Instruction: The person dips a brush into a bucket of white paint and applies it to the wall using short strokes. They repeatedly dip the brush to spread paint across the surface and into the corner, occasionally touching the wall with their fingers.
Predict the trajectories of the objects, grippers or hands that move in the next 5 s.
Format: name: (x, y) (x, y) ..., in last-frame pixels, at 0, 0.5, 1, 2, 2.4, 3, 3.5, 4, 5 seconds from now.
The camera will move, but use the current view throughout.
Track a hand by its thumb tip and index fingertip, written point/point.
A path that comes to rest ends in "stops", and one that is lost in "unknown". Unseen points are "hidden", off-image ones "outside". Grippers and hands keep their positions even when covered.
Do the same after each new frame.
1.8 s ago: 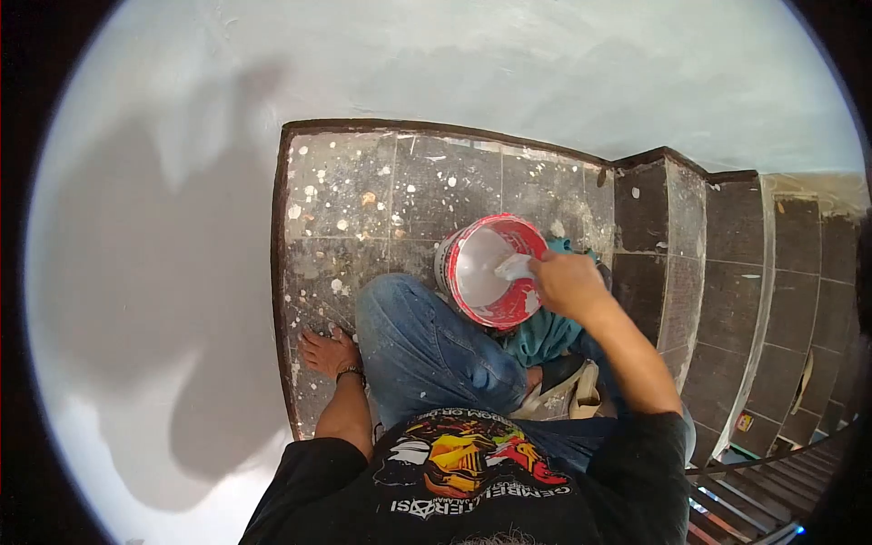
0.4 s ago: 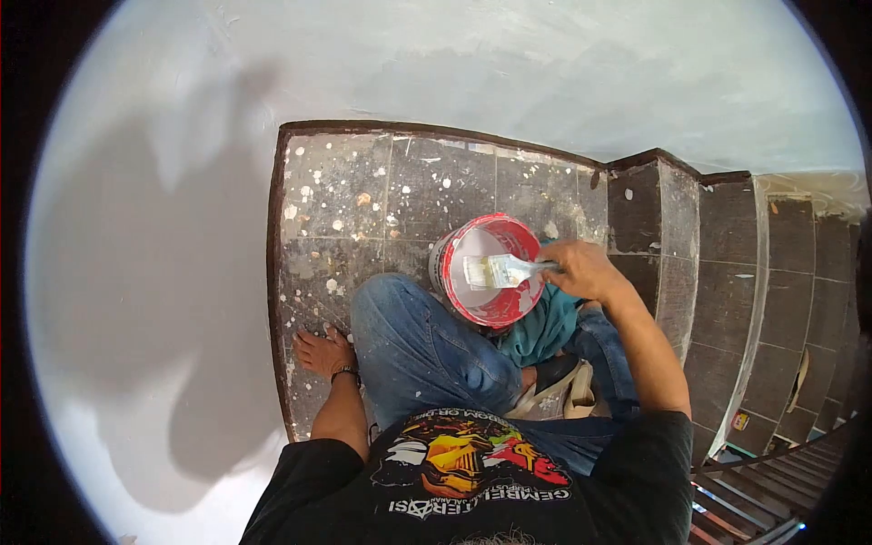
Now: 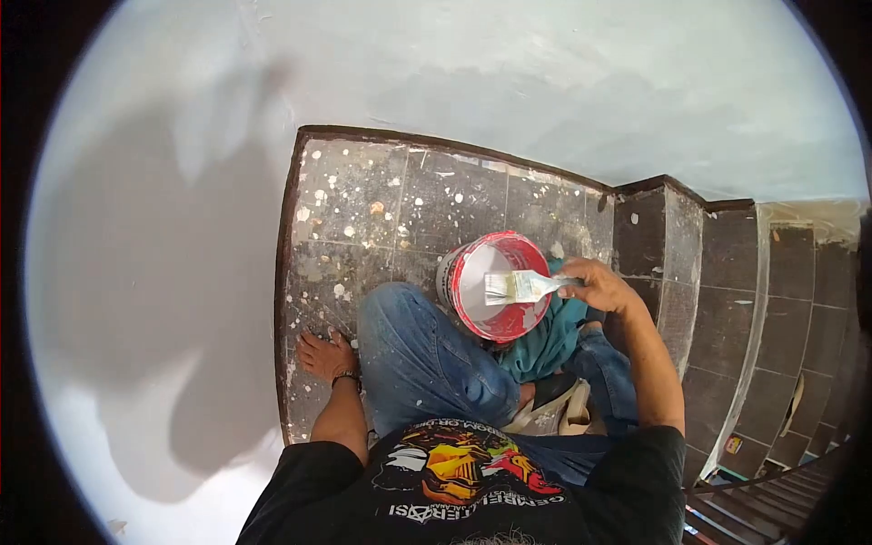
paintbrush: (531, 286) (542, 287) (374, 165) (355, 151) (363, 152) (370, 157) (383, 145) (360, 153) (358, 180)
right hand: (562, 293)/(555, 281) (570, 301)/(570, 299) (388, 185)/(378, 197) (361, 164)/(354, 171) (366, 164)/(361, 172) (373, 166)/(364, 173) (386, 153)/(380, 160) (363, 164)/(356, 172) (364, 191)/(354, 196)

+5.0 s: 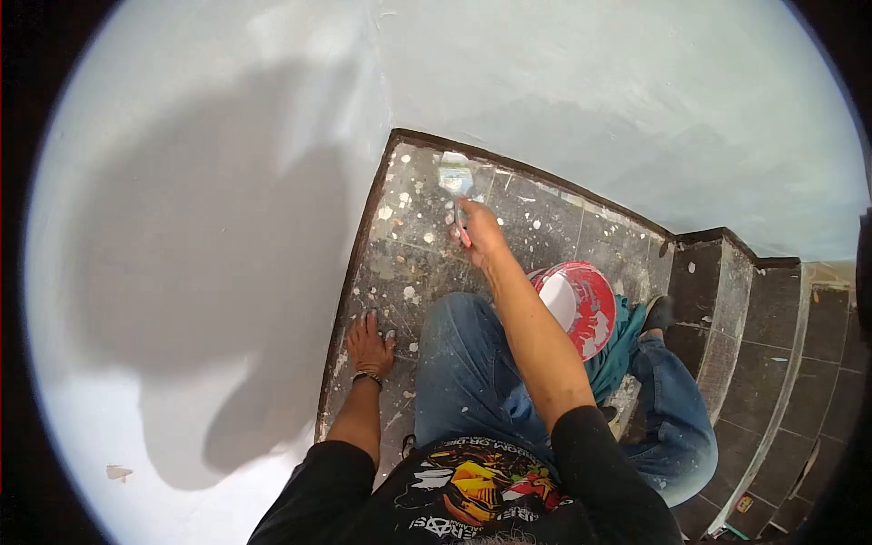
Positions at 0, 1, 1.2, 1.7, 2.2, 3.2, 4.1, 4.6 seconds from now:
paintbrush: (456, 188) (438, 152) (437, 151) (439, 129) (419, 155) (415, 158) (416, 131) (416, 159)
right hand: (460, 199)/(449, 203) (440, 160)/(433, 169) (440, 159)/(433, 167) (440, 153)/(430, 161) (424, 168)/(417, 175) (418, 168)/(411, 178) (423, 139)/(415, 148) (428, 174)/(427, 186)

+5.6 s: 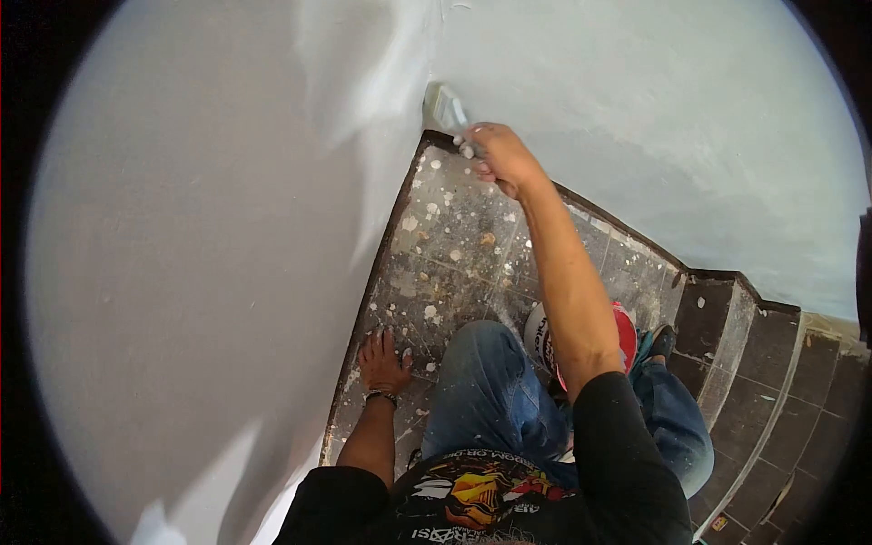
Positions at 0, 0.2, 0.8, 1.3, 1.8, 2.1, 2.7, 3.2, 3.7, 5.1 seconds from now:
paintbrush: (452, 119) (479, 107) (458, 158) (453, 140) (435, 127) (429, 126) (490, 81) (464, 181) (473, 158) (439, 135)
right hand: (469, 130)/(462, 145) (504, 141)/(488, 153) (478, 168)/(477, 163) (484, 141)/(478, 136) (458, 125)/(453, 121) (452, 129)/(450, 125) (531, 120)/(533, 107) (470, 209)/(469, 207) (479, 180)/(474, 178) (444, 156)/(441, 162)

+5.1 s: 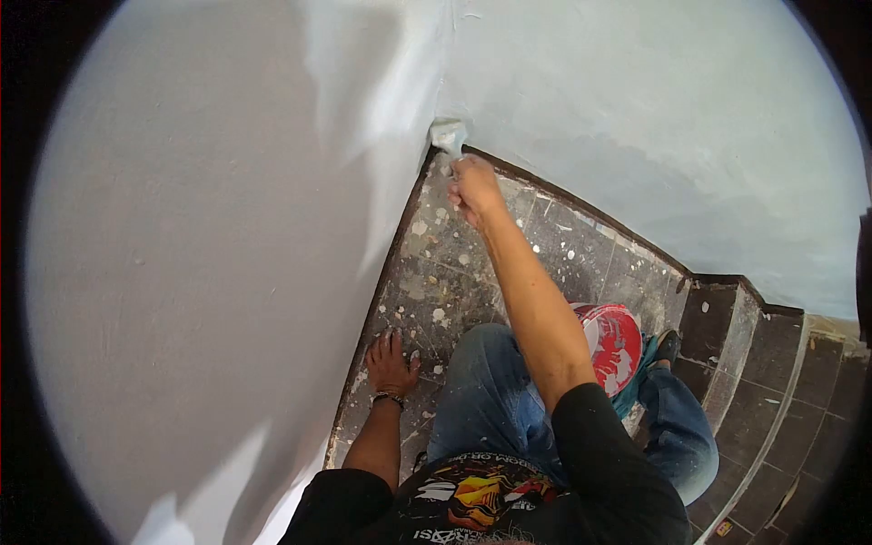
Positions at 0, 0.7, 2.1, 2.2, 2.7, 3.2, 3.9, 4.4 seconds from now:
paintbrush: (450, 140) (457, 155) (484, 114) (474, 146) (488, 18) (508, 177) (528, 186) (680, 293)
right hand: (455, 161)/(452, 167) (469, 170)/(478, 167) (479, 157)/(479, 163) (472, 173)/(474, 177) (496, 62)/(481, 79) (507, 195)/(501, 199) (518, 207)/(513, 214) (708, 337)/(696, 327)

